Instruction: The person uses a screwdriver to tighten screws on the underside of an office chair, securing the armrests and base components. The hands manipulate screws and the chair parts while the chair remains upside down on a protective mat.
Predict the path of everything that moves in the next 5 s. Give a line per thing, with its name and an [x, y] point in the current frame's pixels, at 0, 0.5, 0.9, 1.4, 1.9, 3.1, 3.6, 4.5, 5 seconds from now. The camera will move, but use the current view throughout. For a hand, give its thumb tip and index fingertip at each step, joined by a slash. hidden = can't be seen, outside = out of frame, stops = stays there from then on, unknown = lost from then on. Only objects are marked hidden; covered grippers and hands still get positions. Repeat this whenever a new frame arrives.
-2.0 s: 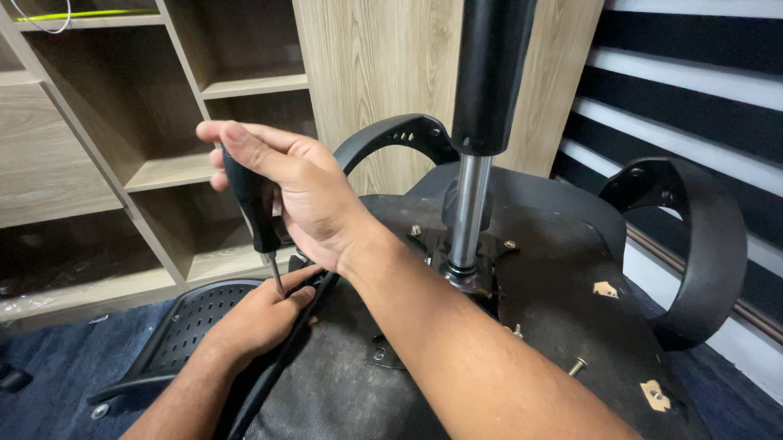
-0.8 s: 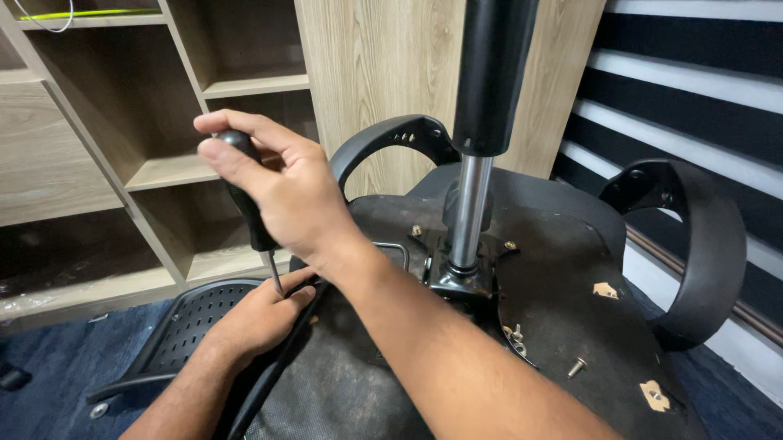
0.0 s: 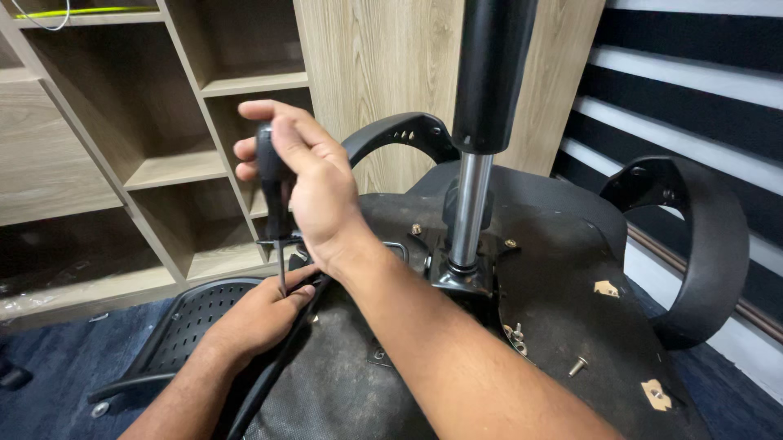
black-handled screwdriver: [274, 205] [266, 205] [270, 207] [256, 208] [255, 209] [266, 206] stops
right hand: [278, 121]/[247, 111] [231, 131]/[221, 117] [231, 127]/[229, 125] [252, 120]/[214, 130] [249, 119]/[206, 127] [238, 127]/[227, 109] [219, 141]/[224, 129] [257, 120]/[236, 110] [245, 126]/[226, 108]

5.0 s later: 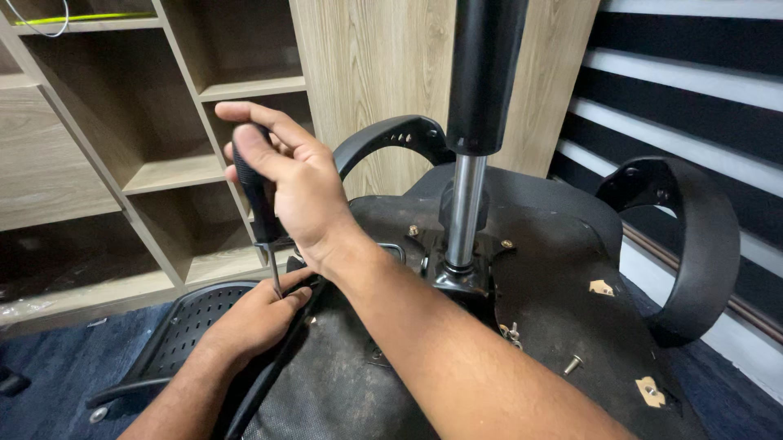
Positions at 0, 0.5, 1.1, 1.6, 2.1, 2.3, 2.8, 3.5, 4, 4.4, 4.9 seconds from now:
right hand: [241, 129]/[222, 111] [218, 136]/[217, 126] [213, 134]/[207, 129] [215, 126]/[215, 128] [257, 111]/[234, 113] [205, 159]/[225, 126] [221, 136]/[224, 128] [203, 142]/[205, 140] [197, 144]/[192, 146] [245, 128]/[201, 125] [236, 123]/[207, 111]

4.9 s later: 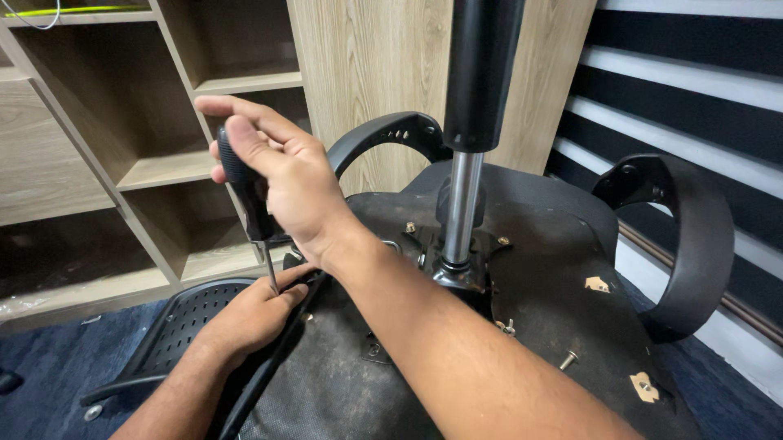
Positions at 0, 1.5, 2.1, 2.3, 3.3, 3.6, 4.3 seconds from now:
right hand: [232, 118]/[202, 106] [212, 114]/[209, 119] [218, 103]/[195, 124] [201, 134]/[210, 133] [192, 124]/[185, 132] [209, 132]/[182, 128] [243, 108]/[208, 114]

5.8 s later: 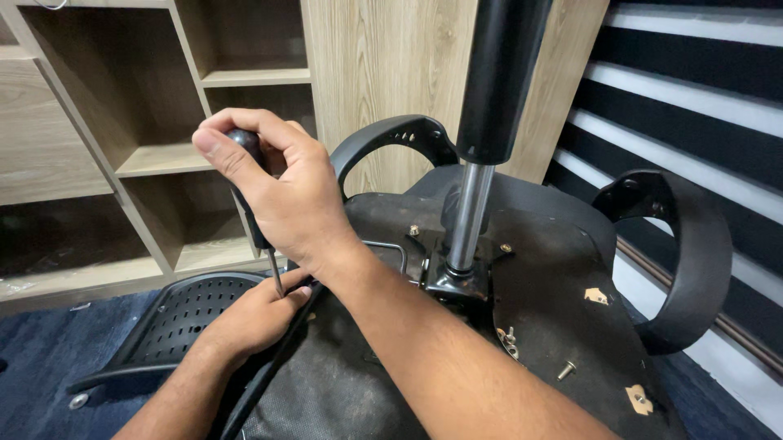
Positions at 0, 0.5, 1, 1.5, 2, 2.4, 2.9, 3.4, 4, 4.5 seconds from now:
black-handled screwdriver: [254, 213] [260, 212] [275, 209] [263, 209] [266, 206] [245, 214] [258, 212] [274, 208] [254, 213] [281, 197]
left hand: [308, 293]/[321, 273] [306, 295]/[318, 278] [308, 293]/[318, 267] [305, 295]/[313, 273] [304, 295]/[311, 274] [308, 293]/[316, 278] [309, 294]/[319, 274] [306, 293]/[316, 273] [289, 303]/[320, 283] [298, 303]/[308, 276]
right hand: [206, 140]/[204, 134] [211, 133]/[210, 138] [240, 122]/[234, 122] [256, 107]/[215, 116] [279, 110]/[226, 118] [196, 149]/[184, 136] [208, 135]/[207, 135] [242, 127]/[238, 123] [196, 148]/[198, 138] [240, 129]/[243, 110]

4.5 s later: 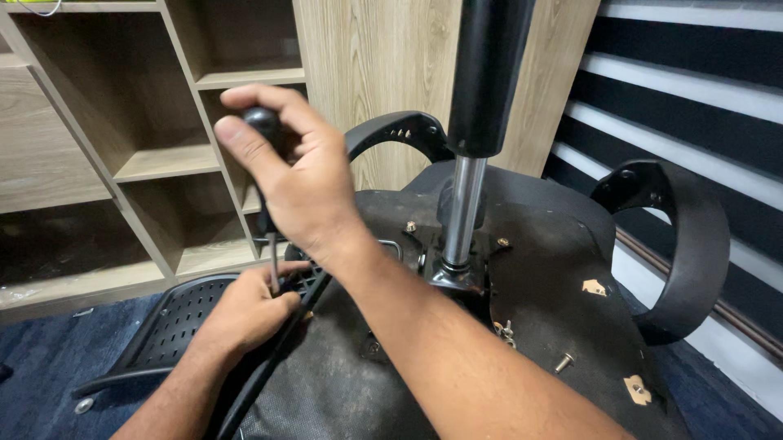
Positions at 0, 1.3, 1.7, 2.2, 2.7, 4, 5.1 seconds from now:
black-handled screwdriver: [267, 196] [270, 197] [251, 208] [239, 209] [232, 215] [231, 211] [320, 197]
silver screw: hidden [288, 304] [271, 305] [269, 305] [269, 302] hidden hidden
left hand: [293, 302]/[303, 276] [299, 316]/[282, 315] [309, 318]/[279, 315] [309, 318]/[277, 317] [296, 296]/[295, 288] [291, 302]/[310, 284] [287, 299]/[273, 313]
right hand: [222, 127]/[225, 108] [222, 129]/[232, 113] [193, 146]/[210, 123] [173, 162]/[184, 133] [190, 152]/[180, 136] [205, 125]/[180, 125] [290, 114]/[295, 108]

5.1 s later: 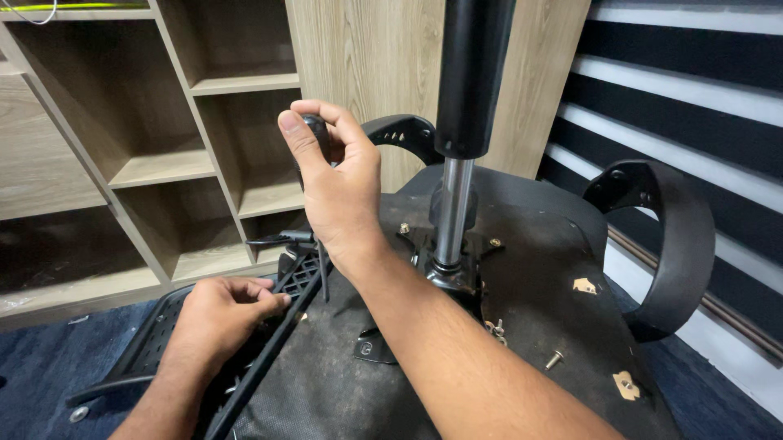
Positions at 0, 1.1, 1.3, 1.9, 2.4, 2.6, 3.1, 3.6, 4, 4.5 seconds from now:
black-handled screwdriver: [316, 202] [306, 211] [303, 213] [298, 231] [305, 235] [312, 239] [353, 212] [359, 177] [351, 155] [340, 163]
black plastic footrest with lattice arm: [248, 364] [251, 365] [251, 365] [251, 365] [251, 365] [251, 365] [251, 365] [251, 365] [260, 343] [262, 340]
silver screw: hidden [272, 310] [269, 306] [276, 311] [279, 299] [280, 293] [309, 314] [341, 337] stops
left hand: [284, 303]/[270, 318] [268, 308]/[274, 307] [268, 300]/[271, 307] [270, 310]/[277, 305] [268, 293]/[254, 310] [276, 291]/[264, 303] [360, 338]/[355, 324] [310, 262]/[290, 245] [315, 245]/[316, 232] [315, 276]/[321, 221]
right hand: [285, 120]/[290, 114] [270, 132]/[275, 126] [266, 137]/[270, 130] [249, 164]/[256, 155] [258, 174]/[267, 163] [272, 177]/[278, 163] [329, 131]/[326, 126] [339, 100]/[347, 86] [378, 78]/[367, 82] [349, 89]/[340, 101]

